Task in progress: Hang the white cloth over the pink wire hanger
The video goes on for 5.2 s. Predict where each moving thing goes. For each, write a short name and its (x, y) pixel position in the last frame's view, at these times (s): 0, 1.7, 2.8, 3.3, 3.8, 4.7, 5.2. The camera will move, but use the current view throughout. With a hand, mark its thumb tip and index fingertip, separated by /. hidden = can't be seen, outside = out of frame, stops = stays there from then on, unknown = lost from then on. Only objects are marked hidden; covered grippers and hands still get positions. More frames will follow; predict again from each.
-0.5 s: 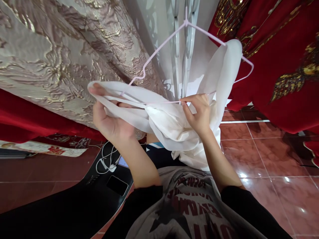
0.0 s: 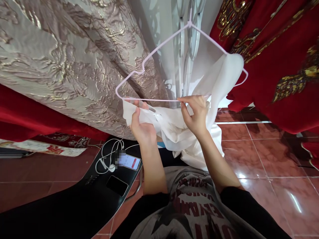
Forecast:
pink wire hanger: (184, 68) (192, 67) (193, 69) (193, 71) (192, 71) (196, 68) (190, 66)
white cloth: (182, 127) (200, 130) (189, 131) (182, 131) (184, 129) (191, 131) (198, 125)
left hand: (140, 107)/(131, 100) (133, 99)/(147, 108) (147, 102)/(153, 104) (135, 109)/(136, 101) unknown
right hand: (184, 104)/(177, 102) (312, 69)/(318, 58) (200, 92)/(197, 95) (200, 96)/(198, 97) (198, 97)/(196, 98) (231, 89)/(214, 94) (262, 51)/(273, 67)

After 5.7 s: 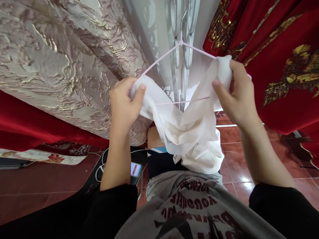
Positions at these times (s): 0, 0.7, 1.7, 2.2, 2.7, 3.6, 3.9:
white cloth: (187, 127) (187, 129) (186, 134) (188, 134) (181, 131) (193, 130) (193, 129)
left hand: (145, 87)/(144, 91) (150, 97)/(139, 88) (161, 115)/(159, 115) (167, 107)/(166, 108) (113, 102)/(109, 97) (161, 107)/(163, 111) (162, 108)/(164, 110)
right hand: (218, 81)/(218, 70) (183, 104)/(179, 99) (188, 110)/(181, 107) (189, 110)/(182, 107) (185, 110)/(178, 106) (218, 95)/(239, 79) (208, 97)/(227, 84)

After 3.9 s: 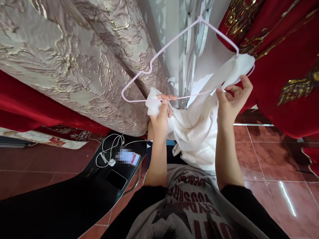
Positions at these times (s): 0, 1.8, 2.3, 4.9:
pink wire hanger: (191, 64) (200, 64) (206, 63) (211, 63)
white cloth: (197, 125) (195, 130) (188, 131) (190, 128)
left hand: (167, 98)/(167, 102) (170, 100)/(170, 103) (157, 113)/(159, 114) (157, 72)/(148, 81)

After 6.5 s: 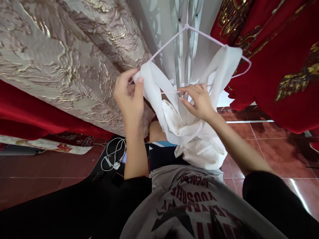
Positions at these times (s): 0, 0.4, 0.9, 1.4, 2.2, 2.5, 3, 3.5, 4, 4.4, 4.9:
pink wire hanger: (188, 64) (189, 69) (188, 69) (191, 68) (189, 68) (188, 67) (188, 66) (189, 66) (196, 65) (191, 66) (198, 66)
white cloth: (189, 127) (185, 131) (186, 130) (187, 131) (187, 128) (192, 130) (198, 125) (202, 122) (204, 125) (200, 127) (203, 127)
left hand: (142, 79)/(140, 76) (165, 108)/(157, 104) (153, 108)/(154, 107) (160, 109)/(155, 107) (131, 110)/(124, 102) (150, 102)/(156, 107) (149, 101)/(155, 106) (149, 103)/(155, 107) (147, 98)/(153, 107) (145, 100)/(151, 107) (150, 99)/(156, 107)
right hand: (182, 99)/(178, 92) (181, 106)/(179, 104) (181, 104)/(181, 105) (183, 104)/(183, 105) (183, 103)/(182, 104) (190, 103)/(186, 101) (223, 78)/(227, 87) unknown

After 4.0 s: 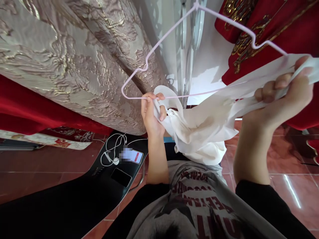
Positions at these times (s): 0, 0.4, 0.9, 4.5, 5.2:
pink wire hanger: (200, 56) (195, 57) (203, 56) (195, 55) (192, 57)
white cloth: (206, 119) (202, 122) (205, 122) hidden (190, 126)
right hand: (304, 74)/(292, 66) (258, 85)/(249, 87) (272, 83)/(270, 75) (189, 93)/(187, 91) (186, 97)/(183, 97)

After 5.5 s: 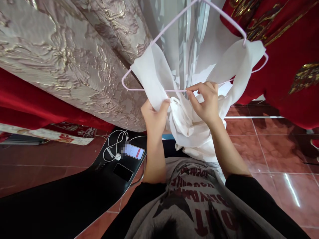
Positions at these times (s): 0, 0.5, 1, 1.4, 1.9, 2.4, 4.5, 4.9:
pink wire hanger: (196, 52) (196, 53) (185, 50) (185, 51) (189, 50) (196, 49) (205, 43) (210, 43)
white cloth: (190, 125) (183, 117) (193, 124) (200, 118) (201, 118) (204, 118) (200, 114) (205, 115)
left hand: (167, 99)/(167, 97) (100, 77)/(101, 67) (155, 89)/(162, 94) (156, 86)/(163, 94) (156, 84)/(163, 94) (160, 86)/(166, 94) (154, 58)/(140, 79) (148, 60)/(136, 77)
right hand: (189, 92)/(187, 94) (190, 92)/(189, 95) (186, 97)/(182, 94) (233, 85)/(246, 71) (243, 74)/(238, 83) unknown

